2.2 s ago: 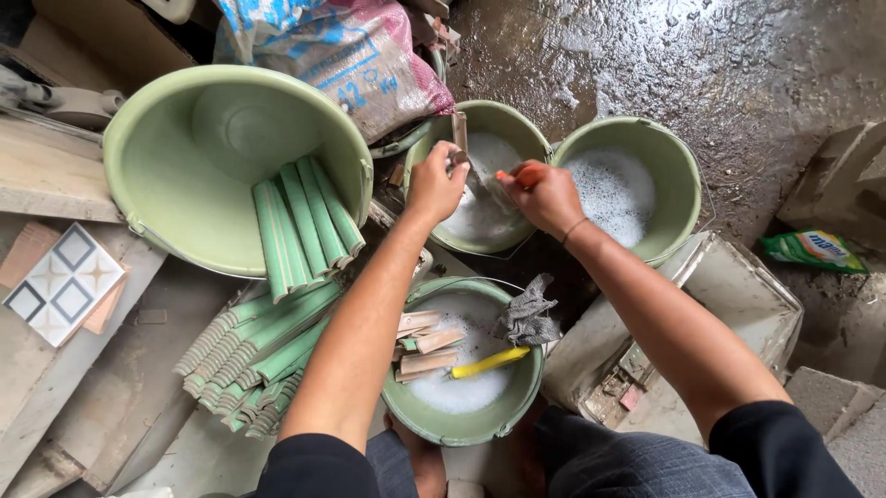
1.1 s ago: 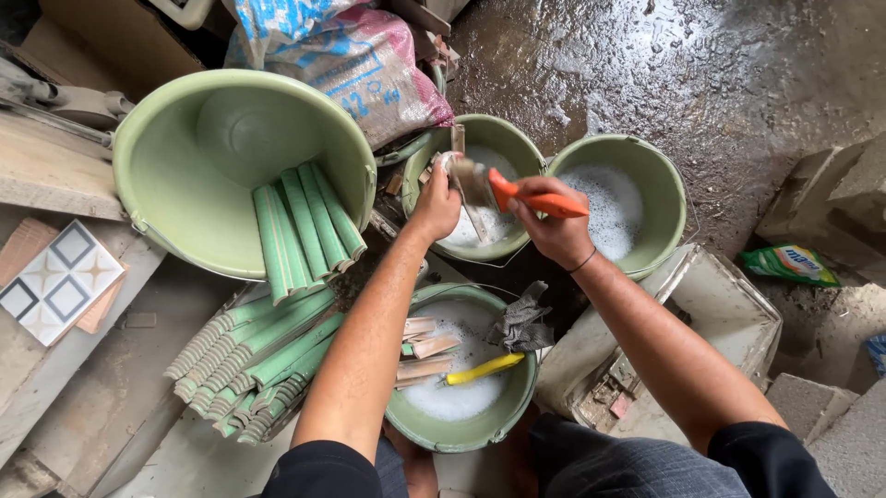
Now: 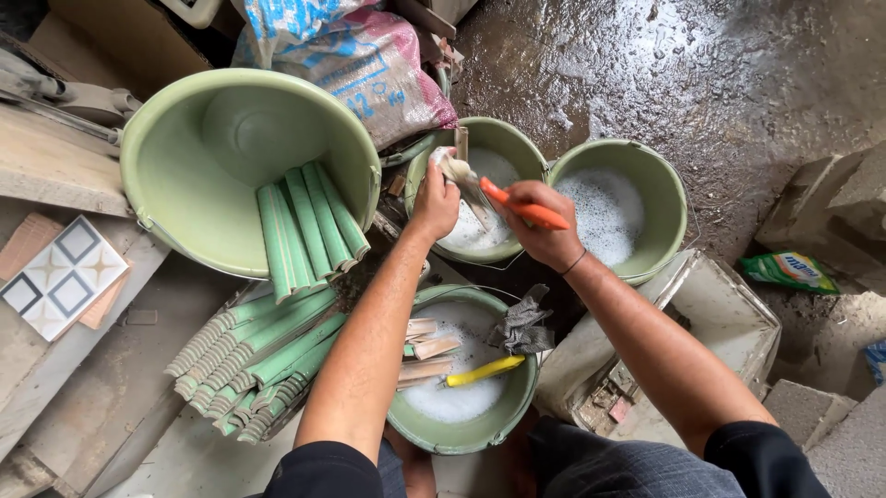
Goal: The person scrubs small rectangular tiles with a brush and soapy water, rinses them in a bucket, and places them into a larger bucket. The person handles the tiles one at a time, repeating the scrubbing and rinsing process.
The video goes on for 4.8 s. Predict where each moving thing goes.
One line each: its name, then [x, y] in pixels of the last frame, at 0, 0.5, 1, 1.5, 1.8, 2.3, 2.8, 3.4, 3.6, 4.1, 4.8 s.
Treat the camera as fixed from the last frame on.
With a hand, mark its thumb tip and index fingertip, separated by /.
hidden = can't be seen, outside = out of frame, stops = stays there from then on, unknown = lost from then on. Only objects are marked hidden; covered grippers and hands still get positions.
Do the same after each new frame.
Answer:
orange-handled paintbrush: [505, 199] [512, 207] [515, 204] [522, 198] [505, 187] [500, 190] [497, 187] [505, 180] [514, 191] [518, 202] [499, 195]
narrow green tile with tan back: [468, 194] [451, 180] [439, 176] [436, 175] [435, 176] [436, 176] [444, 181] [467, 194] [464, 190] [456, 180] [439, 175]
left hand: [449, 192]/[453, 155] [435, 180]/[425, 142] [424, 177]/[403, 142] [416, 179]/[393, 143] [418, 176]/[392, 143] [420, 176]/[397, 142] [422, 177]/[400, 143] [454, 191]/[451, 155] [450, 186]/[448, 150] [438, 181]/[433, 142] [428, 176]/[414, 140]
right hand: [499, 204]/[509, 202] [513, 214]/[520, 209] [518, 211]/[523, 203] [529, 206]/[533, 197] [504, 199]/[509, 188] [502, 201]/[504, 190] [499, 199]/[507, 189] [506, 190]/[509, 183] [516, 200]/[521, 192] [519, 209]/[525, 203] [499, 206]/[505, 201]

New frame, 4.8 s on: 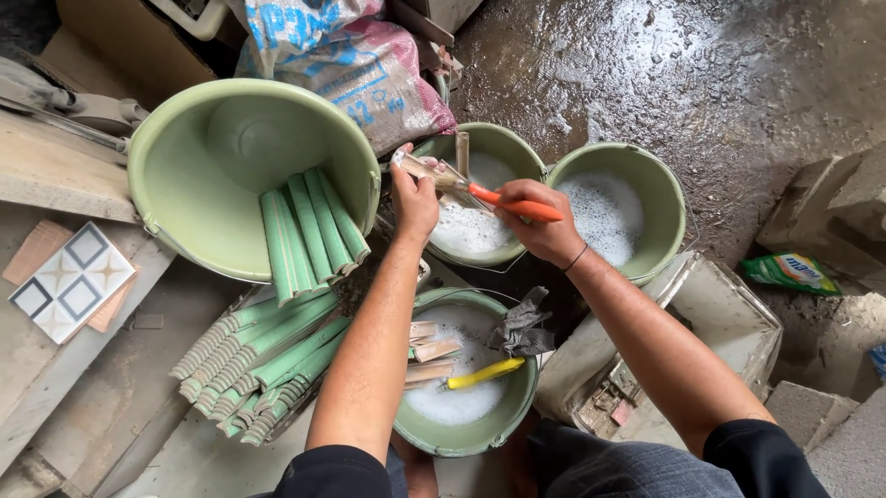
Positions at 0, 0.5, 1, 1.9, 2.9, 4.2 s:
orange-handled paintbrush: [496, 199] [497, 193] [494, 177] [535, 201] [514, 178] [506, 188]
narrow green tile with tan back: [438, 180] [433, 179] [467, 198] [451, 181] [458, 180] [452, 186]
left hand: [427, 181]/[413, 145] [422, 181]/[403, 148] [453, 189]/[453, 159] [431, 171]/[424, 142] [475, 189]/[474, 182] [470, 184]/[466, 181]
right hand: [496, 210]/[502, 204] [500, 205]/[506, 200] [491, 187]/[499, 181] [539, 205]/[541, 196] [514, 195]/[514, 191] [509, 199]/[510, 200]

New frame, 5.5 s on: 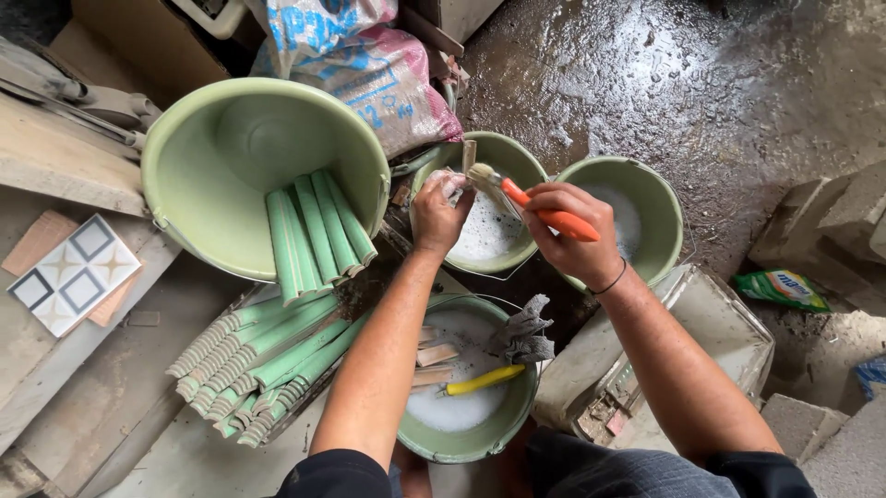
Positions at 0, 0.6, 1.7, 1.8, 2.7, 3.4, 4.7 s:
orange-handled paintbrush: [523, 199] [532, 196] [520, 220] [532, 217] [527, 200] [526, 184] [534, 199]
narrow green tile with tan back: [455, 188] [452, 191] [450, 183] [449, 183] [491, 206] [474, 200] [460, 185]
left hand: [471, 187]/[466, 185] [476, 191]/[469, 189] [426, 168]/[419, 160] [419, 166]/[412, 157] [493, 208]/[496, 178] [491, 204]/[491, 192] [473, 190]/[473, 184]
right hand: [526, 210]/[527, 212] [529, 205]/[531, 208] [519, 226]/[521, 225] [535, 220]/[534, 217] [523, 212]/[522, 206] [511, 198]/[520, 194] [523, 206]/[530, 210]

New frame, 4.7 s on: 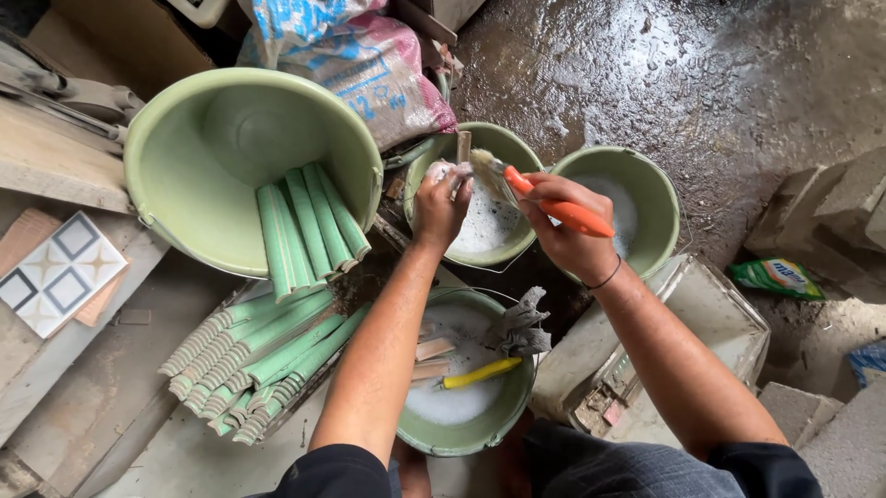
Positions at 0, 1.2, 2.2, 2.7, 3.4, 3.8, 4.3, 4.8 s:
orange-handled paintbrush: [530, 191] [531, 183] [563, 189] [549, 198] [516, 204] [497, 223] [493, 207] [519, 174]
narrow green tile with tan back: [455, 177] [454, 178] [483, 235] [431, 342] [409, 337] stops
narrow green tile with tan back: hidden hidden [439, 194] [439, 194] [439, 194] [435, 185] [461, 173] [468, 156]
left hand: [468, 182]/[469, 176] [466, 185]/[468, 178] [499, 247]/[503, 238] [392, 359]/[421, 368] [454, 290]/[456, 293] [465, 210]/[439, 198] [460, 182]/[450, 175] [461, 151]/[475, 141]
right hand: [519, 198]/[526, 202] [527, 193]/[531, 197] [555, 184]/[564, 181] [543, 196]/[548, 193] [509, 213]/[509, 199] [501, 233]/[497, 224] [490, 219]/[489, 208] [515, 177]/[513, 165]

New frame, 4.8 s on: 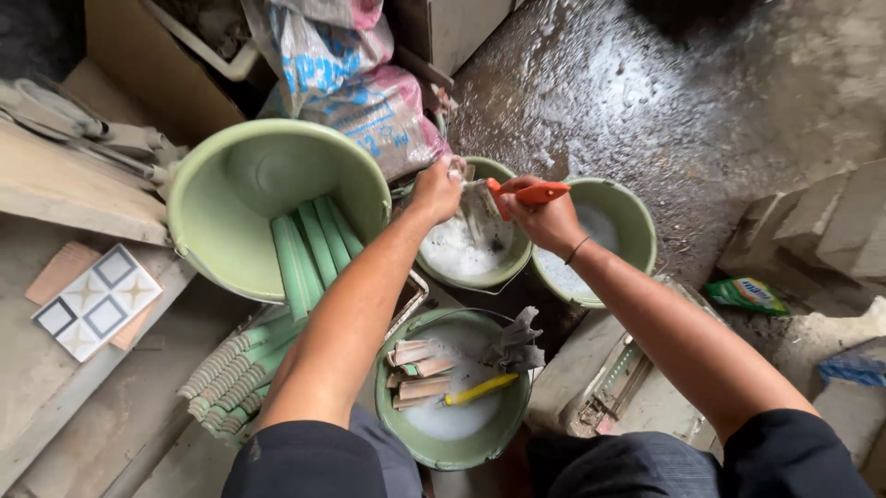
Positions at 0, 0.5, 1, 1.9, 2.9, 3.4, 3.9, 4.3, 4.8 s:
orange-handled paintbrush: [507, 195] [517, 180] [552, 183] [548, 211] [538, 211] [531, 203] [521, 206] [513, 202] [517, 195]
narrow green tile with tan back: [461, 180] [461, 170] [452, 188] [462, 185] [449, 185] [444, 178] [438, 172] [437, 173] [434, 183]
left hand: [455, 176]/[467, 168] [465, 175]/[468, 153] [470, 205]/[468, 179] [452, 196]/[445, 176] [446, 190]/[444, 162] [447, 183]/[443, 158] [440, 178]/[434, 154] [437, 177]/[433, 155] [459, 203]/[452, 176]
right hand: [503, 198]/[501, 188] [487, 187]/[500, 159] [551, 162]/[546, 167] [540, 191]/[535, 195] [526, 197]/[521, 203] [519, 188]/[514, 196] [505, 182]/[501, 196] [506, 184]/[503, 191] [498, 171]/[493, 186]

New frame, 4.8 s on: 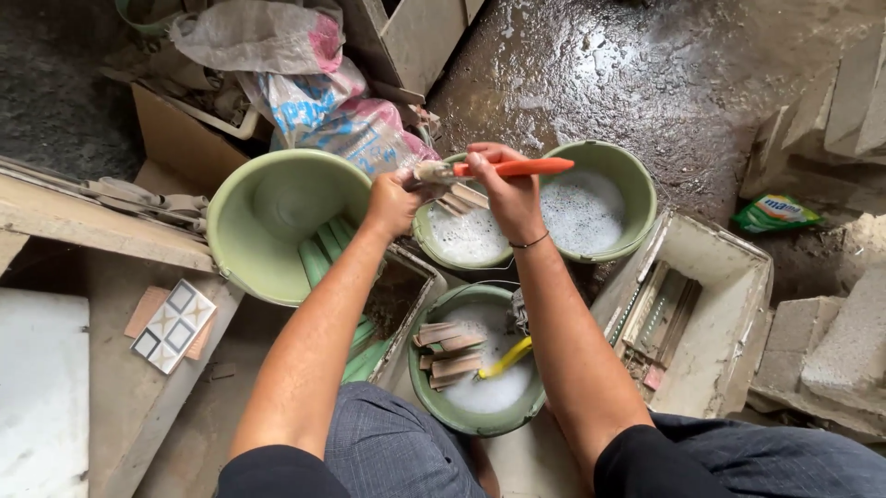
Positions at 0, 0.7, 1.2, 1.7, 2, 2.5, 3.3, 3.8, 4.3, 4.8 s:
orange-handled paintbrush: [487, 170] [509, 181] [536, 166] [550, 164] [550, 169] [535, 167] [548, 167] [559, 164] [547, 169] [558, 164]
narrow green tile with tan back: [421, 181] [428, 180] [461, 185] [473, 187] stops
left hand: [448, 194]/[437, 172] [448, 195]/[437, 171] [473, 204]/[473, 190] [474, 203]/[479, 190] [478, 201]/[479, 181] [485, 201]/[485, 190] stops
right hand: [463, 152]/[466, 168] [493, 169]/[496, 177] [514, 145]/[522, 164] [530, 150]/[536, 166] [528, 156]/[530, 174] [513, 148]/[516, 171] [532, 146]/[534, 165] [542, 143]/[545, 161] [535, 147]/[539, 164] [536, 139]/[541, 157]

